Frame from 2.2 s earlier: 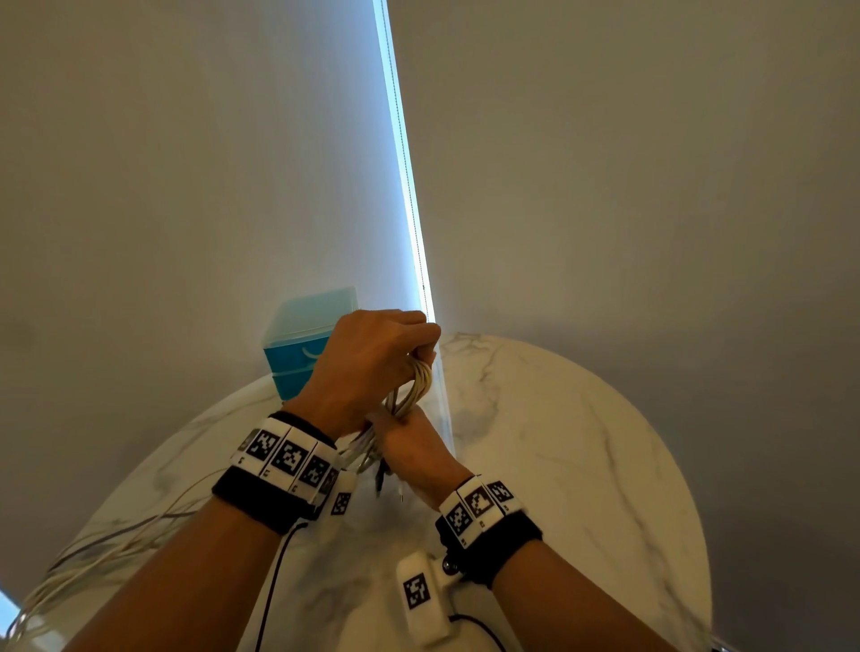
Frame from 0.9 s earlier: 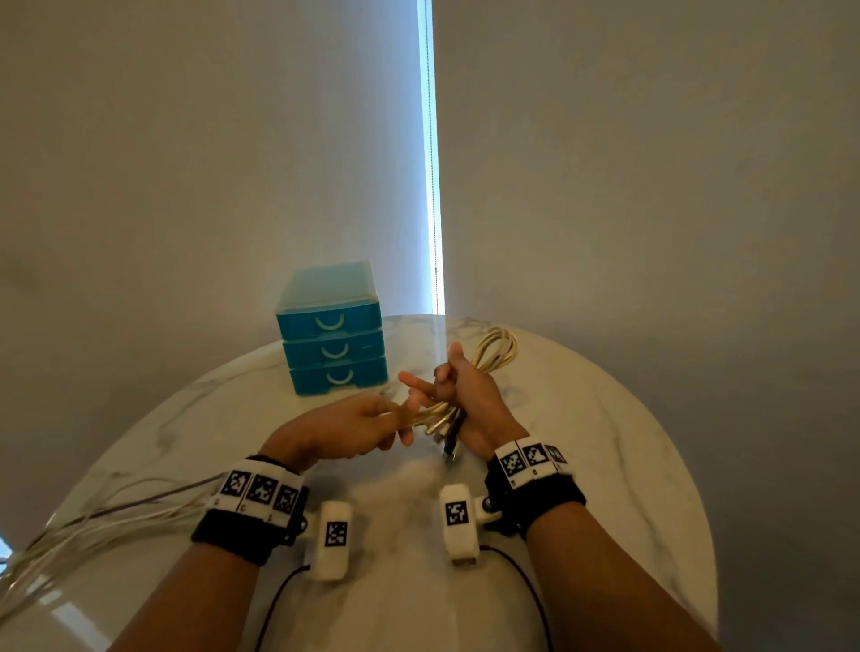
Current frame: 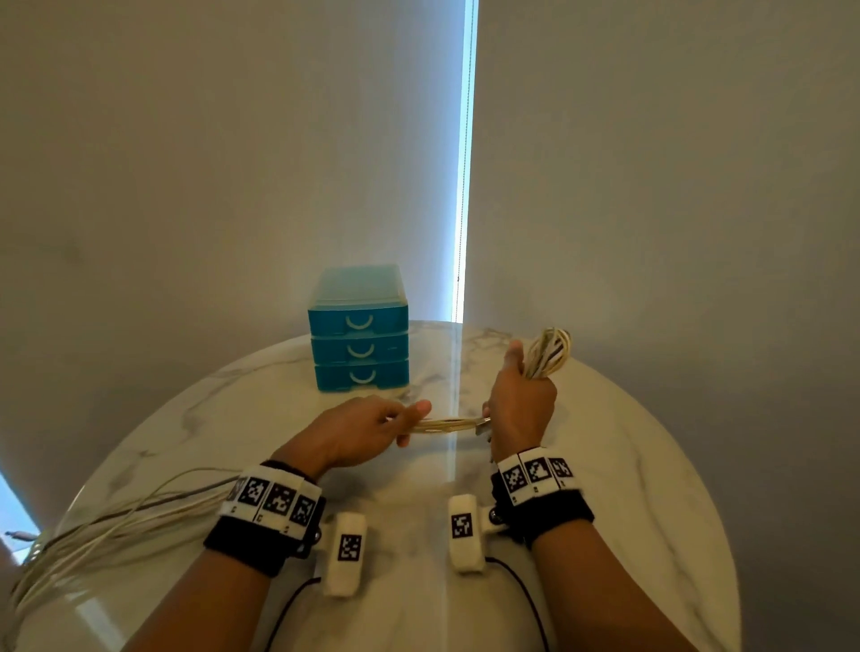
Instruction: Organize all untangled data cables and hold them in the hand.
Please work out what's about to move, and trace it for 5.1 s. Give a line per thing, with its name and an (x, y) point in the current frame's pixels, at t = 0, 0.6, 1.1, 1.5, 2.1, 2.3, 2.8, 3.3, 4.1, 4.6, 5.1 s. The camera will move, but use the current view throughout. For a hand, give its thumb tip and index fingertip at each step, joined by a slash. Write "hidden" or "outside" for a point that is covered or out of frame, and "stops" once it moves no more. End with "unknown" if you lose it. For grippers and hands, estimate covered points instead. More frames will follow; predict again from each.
bundle of data cables: (540, 366) (411, 429) (401, 435) (436, 389) (440, 418) (429, 425) (433, 411) (426, 405) (436, 389) (462, 375) (459, 371)
left hand: (428, 400)/(410, 440) (416, 365)/(415, 400) (409, 382)/(390, 404) (412, 372)/(404, 397) (424, 405)/(415, 369) (409, 402)/(410, 371) (440, 372)/(446, 370) (445, 364)/(430, 364) (433, 332)/(440, 356) (443, 334)/(438, 377) (451, 333)/(445, 369)
right hand: (516, 337)/(498, 369) (423, 335)/(378, 365) (377, 467)/(380, 457) (436, 432)/(439, 442) (425, 452)/(428, 432) (416, 464)/(419, 446) (395, 448)/(394, 448) (391, 423)/(374, 422) (439, 355)/(403, 399) (454, 349)/(433, 416) (422, 373)/(433, 405)

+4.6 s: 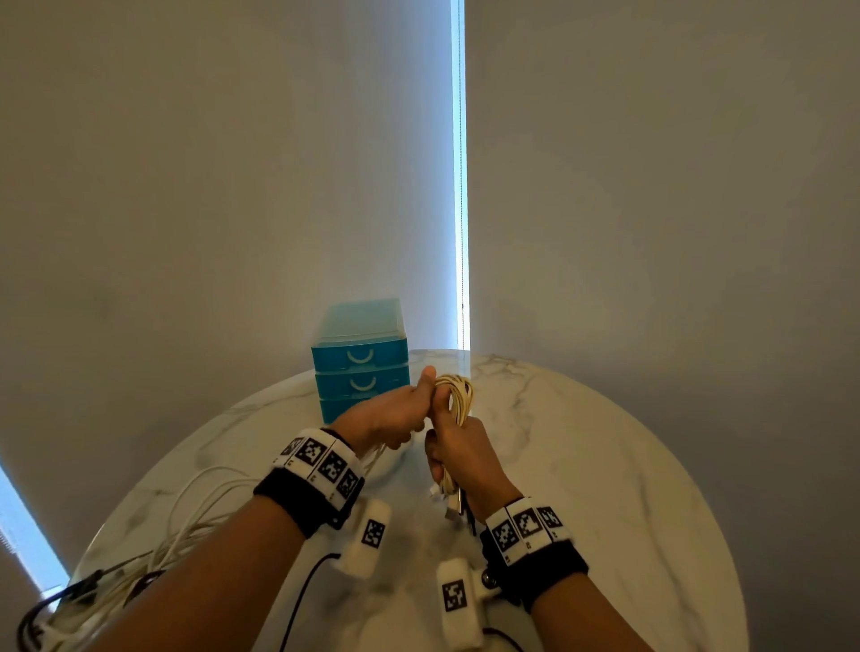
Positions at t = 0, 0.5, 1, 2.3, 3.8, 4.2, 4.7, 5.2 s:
bundle of data cables: (456, 407) (452, 403) (463, 406) (457, 410) (526, 403) (523, 403) (553, 396) (599, 383)
left hand: (436, 367)/(436, 408) (442, 366)/(443, 401) (458, 384)/(487, 360) (464, 383)/(470, 366) (496, 417)/(481, 414) (464, 444)/(455, 474) (474, 385)/(448, 445) (447, 402)/(424, 432)
right hand: (444, 383)/(426, 449) (415, 407)/(426, 439) (431, 407)/(430, 439) (395, 423)/(417, 439) (497, 378)/(480, 375) (504, 384)/(484, 375) (525, 367)/(506, 359) (572, 353)/(550, 355)

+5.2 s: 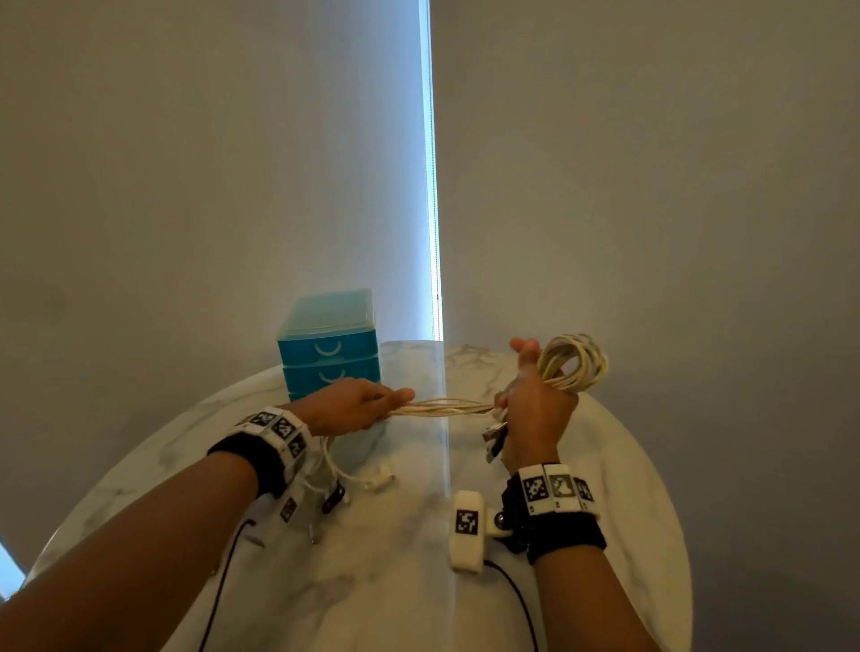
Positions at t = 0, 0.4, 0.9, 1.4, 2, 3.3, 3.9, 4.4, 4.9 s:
bundle of data cables: (559, 370) (582, 389) (565, 382) (512, 378) (547, 379) (380, 451) (419, 429) (399, 447) (385, 449)
left hand: (412, 391)/(391, 422) (375, 362)/(396, 390) (364, 391)/(328, 417) (425, 380)/(432, 381) (442, 410)/(415, 448) (425, 371)/(399, 393) (401, 400)/(430, 374) (400, 417)/(411, 407) (373, 408)/(391, 405)
right hand: (532, 340)/(511, 343) (564, 356)/(546, 353) (538, 354)/(519, 351) (482, 356)/(464, 358) (517, 360)/(500, 361) (357, 479)/(361, 464) (406, 452)/(409, 442) (381, 472)/(372, 476) (373, 395)/(344, 469)

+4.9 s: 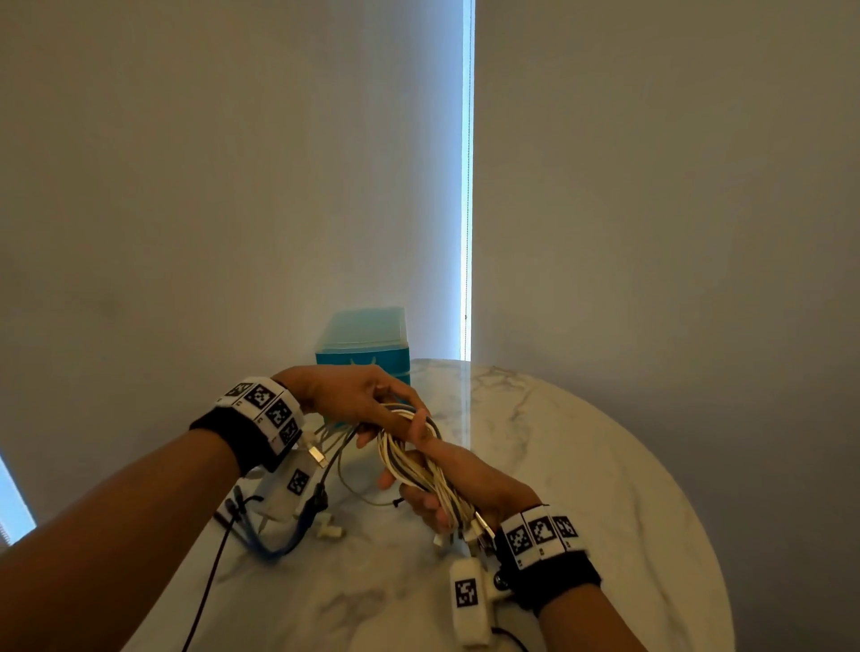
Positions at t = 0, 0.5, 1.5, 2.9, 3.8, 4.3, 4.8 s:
bundle of data cables: (421, 468) (450, 436) (458, 443) (471, 413) (466, 401) (476, 401) (473, 433)
left hand: (410, 426)/(427, 424) (403, 391)/(410, 434) (420, 406)/(422, 455) (459, 385)/(458, 363) (452, 368)/(481, 353) (482, 391)/(502, 350) (471, 474)/(460, 475)
right hand: (413, 414)/(381, 485) (470, 379)/(429, 440) (452, 386)/(419, 420) (442, 405)/(441, 427) (420, 411)/(444, 430) (450, 410)/(452, 426) (457, 399)/(445, 408)

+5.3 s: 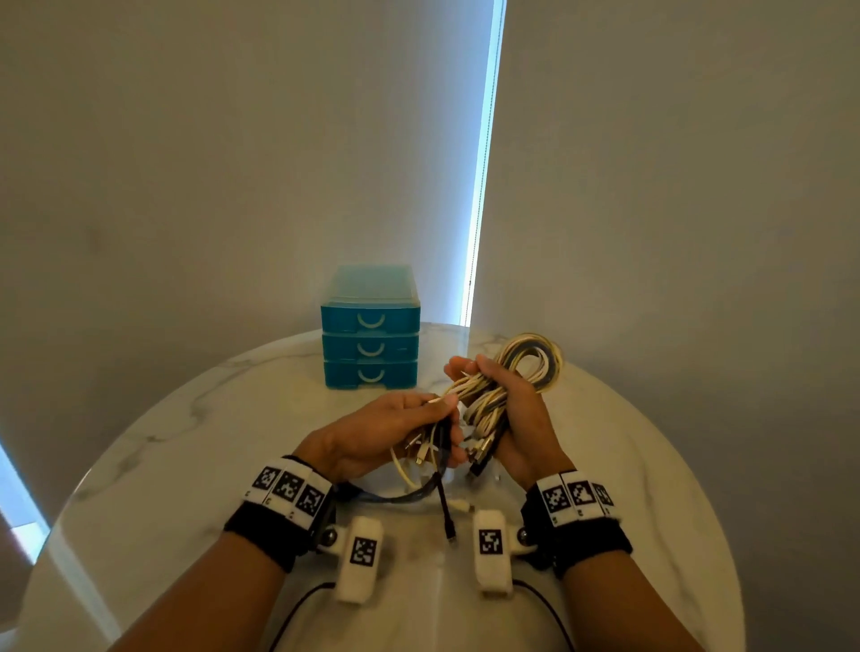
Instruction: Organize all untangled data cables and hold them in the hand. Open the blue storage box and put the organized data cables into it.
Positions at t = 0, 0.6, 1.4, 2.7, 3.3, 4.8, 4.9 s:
bundle of data cables: (486, 397) (520, 381) (498, 380) (476, 398) (490, 405) (470, 424) (462, 427)
left hand: (453, 397)/(463, 422) (476, 399)/(468, 403) (479, 385)/(456, 409) (487, 381)/(485, 368) (475, 348)/(467, 342) (370, 354)/(371, 323) (380, 351)/(374, 326)
right hand: (479, 362)/(459, 367) (499, 353)/(485, 377) (466, 358)/(470, 402) (432, 400)/(431, 417) (462, 403)/(447, 402) (448, 399)/(452, 401) (437, 400)/(445, 402)

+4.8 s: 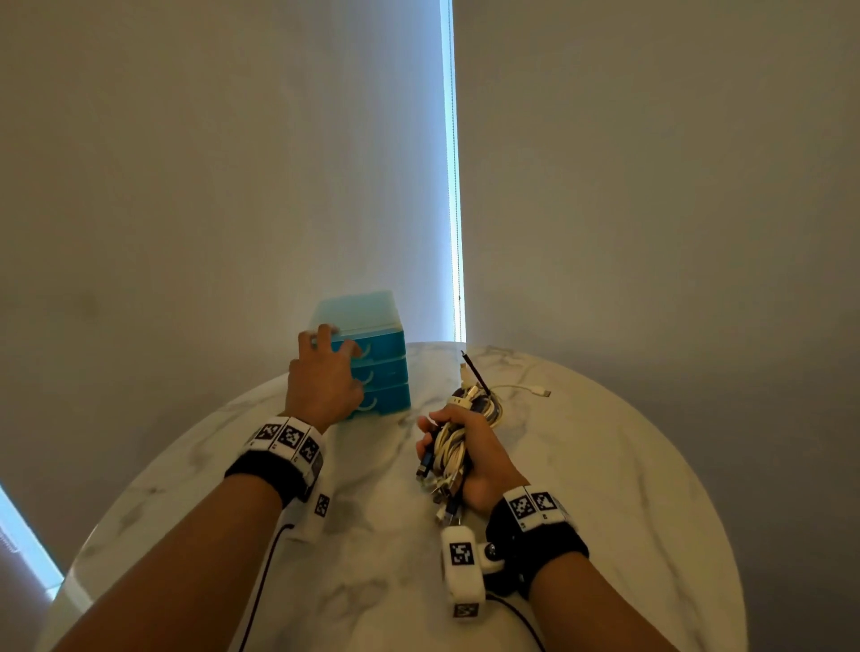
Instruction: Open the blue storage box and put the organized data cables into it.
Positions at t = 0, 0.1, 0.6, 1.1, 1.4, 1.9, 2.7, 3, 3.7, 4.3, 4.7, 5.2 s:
bundle of data cables: (453, 444) (445, 447) (451, 438) (453, 439) (479, 412) (479, 397) (382, 374) (385, 390) (399, 384) (390, 386) stops
blue three-drawer storage box: (363, 354) (364, 357) (383, 359) (393, 374) (392, 388) (378, 394) (326, 390) (322, 391) (320, 395) (340, 392) (336, 390) (333, 387)
left hand: (355, 384)/(353, 353) (363, 380)/(355, 356) (391, 401)/(381, 415) (369, 408)/(366, 367) (344, 350)/(353, 355) (337, 364)/(357, 397) (342, 379)/(375, 373) (346, 372)/(379, 370) (360, 367)/(390, 368) (377, 384)/(390, 380) (375, 376)/(387, 374) (367, 372)/(385, 375)
right hand: (430, 421)/(433, 423) (419, 423)/(426, 424) (438, 410)/(422, 406) (447, 403)/(425, 403) (443, 410)/(431, 412) (447, 396)/(430, 403) (382, 407)/(405, 349) (360, 417)/(394, 357) (376, 376)/(406, 380) (383, 349)/(384, 373) (399, 376)/(415, 374) (391, 375)/(408, 377)

